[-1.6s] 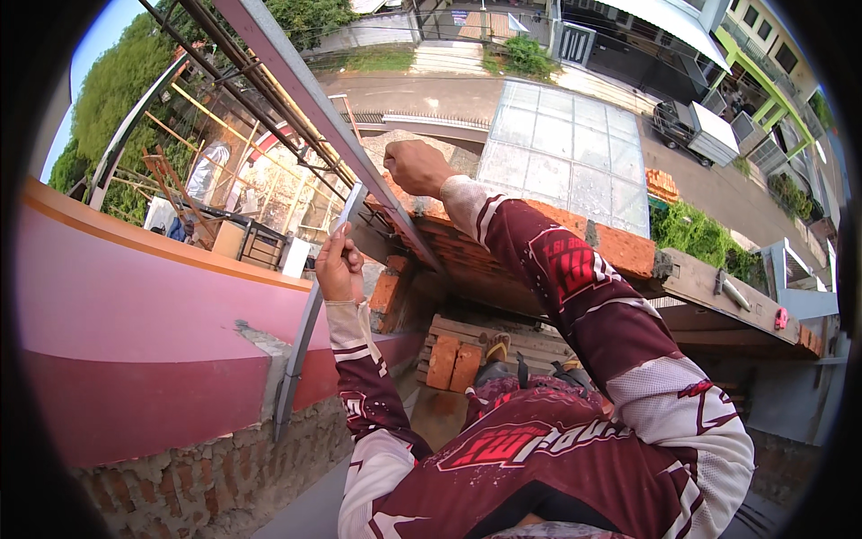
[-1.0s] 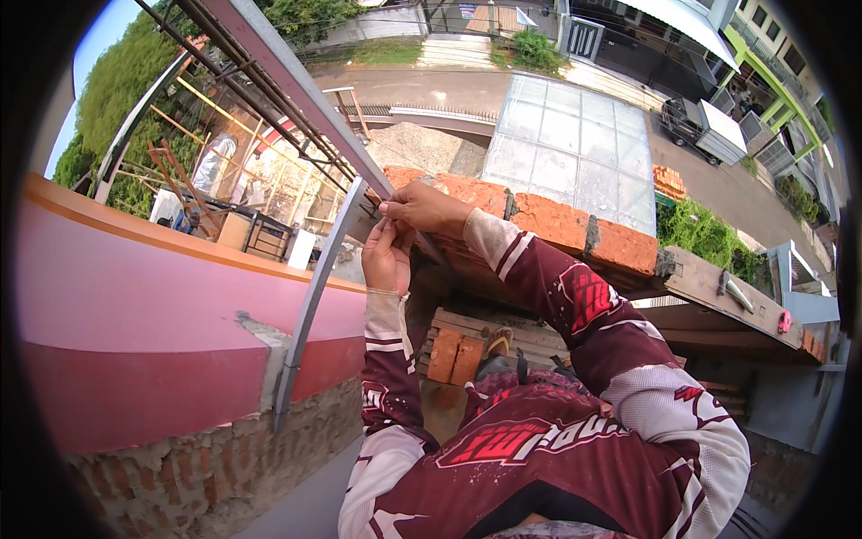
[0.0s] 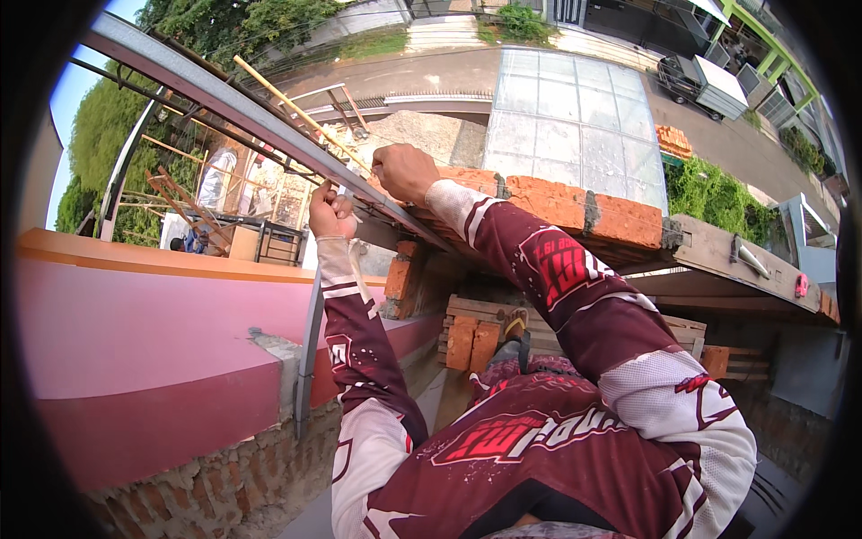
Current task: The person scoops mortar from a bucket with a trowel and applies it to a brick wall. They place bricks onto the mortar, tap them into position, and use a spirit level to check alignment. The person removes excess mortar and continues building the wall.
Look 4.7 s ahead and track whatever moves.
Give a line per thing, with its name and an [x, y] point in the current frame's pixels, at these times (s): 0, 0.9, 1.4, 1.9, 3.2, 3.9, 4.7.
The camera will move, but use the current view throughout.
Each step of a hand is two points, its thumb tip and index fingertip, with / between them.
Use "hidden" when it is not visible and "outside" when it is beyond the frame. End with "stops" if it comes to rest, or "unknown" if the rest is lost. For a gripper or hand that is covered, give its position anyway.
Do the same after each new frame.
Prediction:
thin mason's string line: [361, 179] [362, 179] [389, 146] [409, 173] [414, 154] [353, 133] [315, 125]
left hand: [324, 181]/[324, 188] [349, 188]/[352, 196] [362, 182]/[362, 191] [377, 174]/[377, 180] [370, 170]/[374, 170] [302, 177]/[318, 175] [323, 143]/[332, 143]
right hand: [378, 167]/[382, 170] [370, 172]/[371, 172] [411, 157]/[415, 157] [417, 153]/[428, 159] [430, 131]/[428, 136] [378, 105]/[379, 114] [308, 110]/[313, 113]

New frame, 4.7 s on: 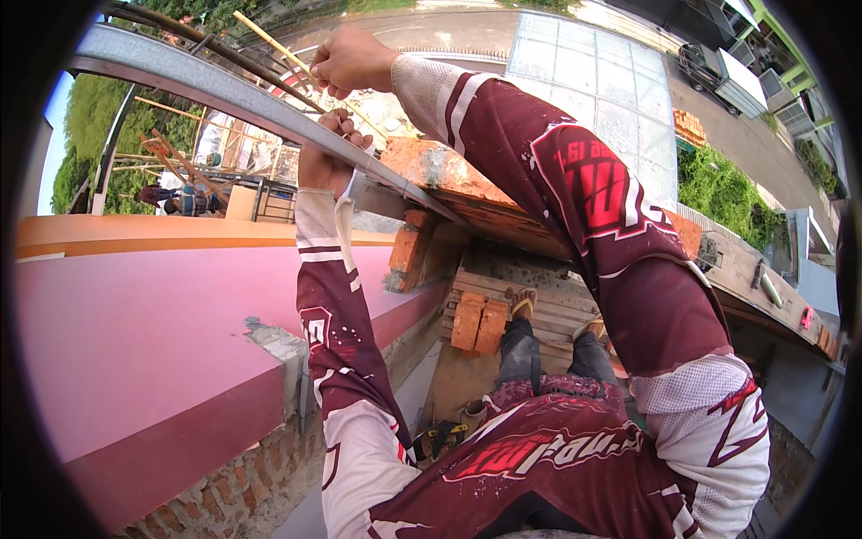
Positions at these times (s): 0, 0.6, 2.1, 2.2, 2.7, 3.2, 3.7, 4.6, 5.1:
thin mason's string line: [321, 92] [332, 117] [359, 120] [357, 120] [357, 129] [346, 127] [341, 124] [340, 118] [341, 116]
left hand: [331, 115]/[342, 115] [321, 168]/[321, 158] [365, 130]/[353, 137] [365, 131]/[355, 138] [367, 121]/[356, 124] [351, 131]/[352, 116] [320, 129]/[324, 118] [322, 122]/[331, 109] [326, 126]/[333, 107]
right hand: [312, 74]/[318, 77] [334, 82]/[339, 79] [341, 88]/[345, 90] [337, 94]/[344, 95] [348, 132]/[352, 102] [337, 127]/[332, 52] [339, 131]/[322, 58] stops

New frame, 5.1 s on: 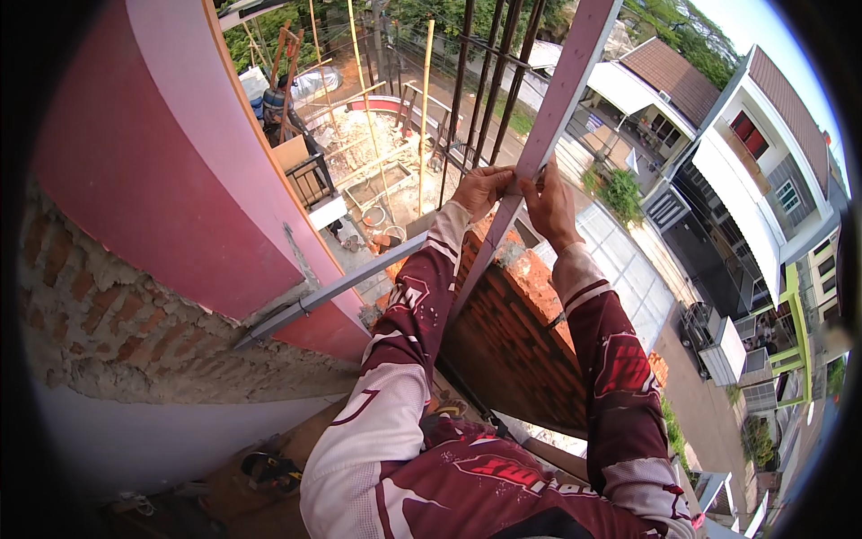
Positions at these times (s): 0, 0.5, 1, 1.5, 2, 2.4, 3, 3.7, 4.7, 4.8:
thin mason's string line: [524, 178] [521, 177] [494, 230] hidden hidden hidden hidden hidden hidden hidden
left hand: [506, 173]/[517, 168] [511, 173]/[515, 171] [481, 171]/[487, 163] [463, 393]/[463, 390] [480, 358]/[477, 355] [493, 399]/[492, 395] [463, 394]/[458, 389] [477, 380]/[475, 376] [499, 406]/[497, 403] [507, 419]/[507, 415]
right hand: [524, 180]/[550, 145] [523, 180]/[548, 147] [510, 327]/[529, 289] [459, 517]/[456, 524] [468, 489]/[446, 482] [463, 494]/[453, 501] [474, 517]/[482, 521] [440, 508]/[452, 523] [491, 521]/[495, 525] [487, 524]/[488, 527]

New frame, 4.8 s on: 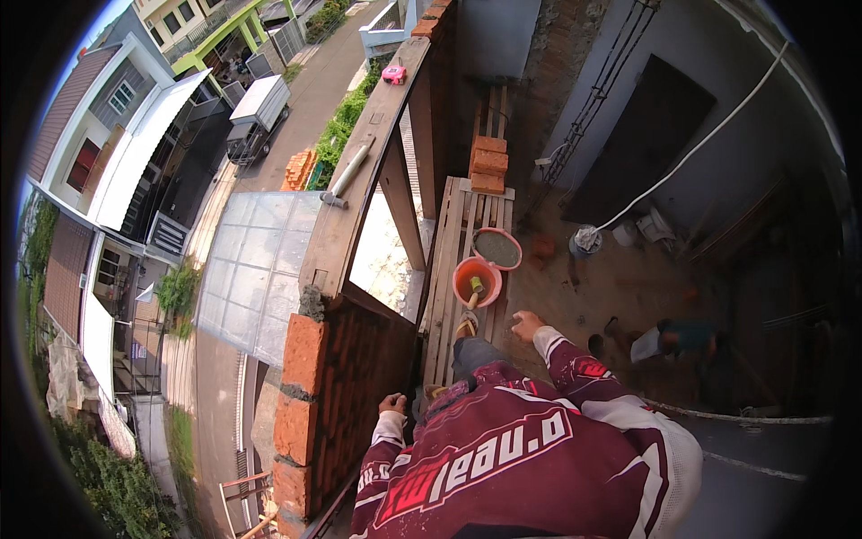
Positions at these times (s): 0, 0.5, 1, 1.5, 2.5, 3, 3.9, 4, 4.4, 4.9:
left hand: [404, 395]/[401, 394] [386, 301]/[380, 287] [381, 245]/[374, 218] [380, 229]/[361, 200] [403, 59]/[383, 59] [404, 79]/[374, 71] [408, 81]/[378, 71] [408, 84]/[377, 75] [406, 95]/[375, 81] [414, 86]/[379, 78]
right hand: [510, 330]/[513, 319] [529, 379]/[534, 372] [532, 281]/[536, 276] [564, 334]/[567, 334] [556, 185]/[560, 188] [565, 191]/[570, 197] [545, 147]/[548, 152] [533, 127]/[534, 129] [482, 29]/[481, 29] outside

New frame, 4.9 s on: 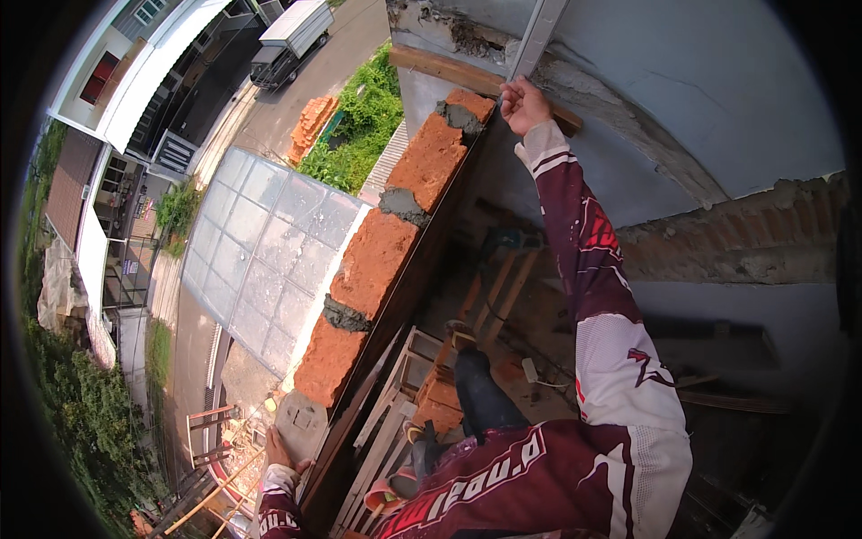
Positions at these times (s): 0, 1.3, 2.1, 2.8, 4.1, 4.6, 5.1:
thin mason's string line: [461, 164] [501, 90] [510, 92] [505, 120] [489, 130] [484, 129] [475, 122]
left hand: [314, 468]/[269, 426] [483, 87]/[471, 79] [492, 78]/[478, 75] [502, 118]/[500, 119] [463, 119]/[465, 117] [457, 115]/[457, 111] [443, 107]/[441, 107]
right hand: [516, 76]/[509, 82] [529, 73]/[523, 63] [530, 90]/[527, 80] [521, 121]/[526, 109] [530, 134]/[525, 135] [522, 136]/[521, 135] [514, 128]/[511, 123]

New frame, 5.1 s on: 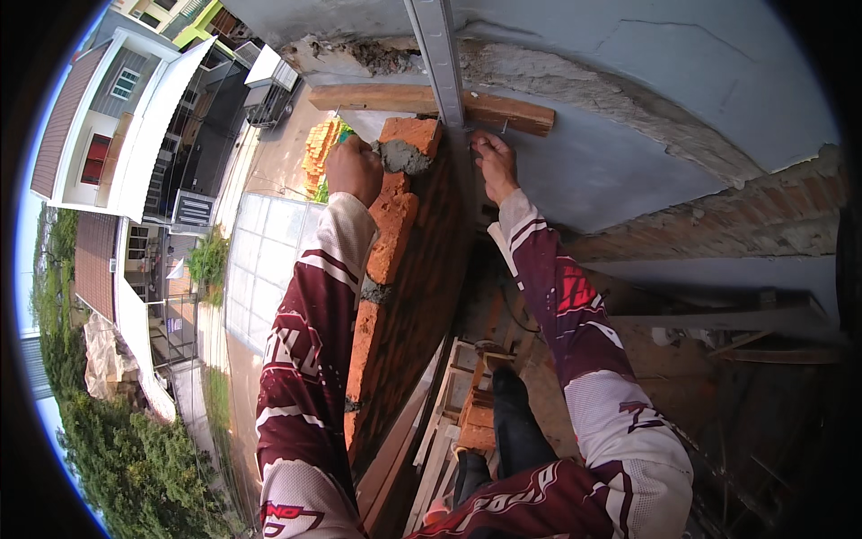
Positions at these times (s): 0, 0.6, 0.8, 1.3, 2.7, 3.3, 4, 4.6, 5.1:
thin mason's string line: [428, 143] [436, 141] [445, 131] [455, 124] [436, 127] [433, 116] [432, 123] [422, 134] [369, 138]
left hand: [366, 151]/[367, 150] [383, 146]/[378, 147] [397, 137]/[389, 137] [420, 111]/[408, 108] [387, 127]/[376, 134] [378, 112]/[369, 119] [390, 128]/[377, 138] [366, 131]/[352, 141] [339, 149]/[326, 163]
right hand: [476, 137]/[473, 131] [485, 133]/[484, 130] [481, 125]/[479, 119] [483, 120]/[477, 120] [478, 127]/[473, 123] [481, 128]/[476, 124] [481, 122]/[482, 121] [483, 143]/[481, 147] [399, 130]/[394, 120]

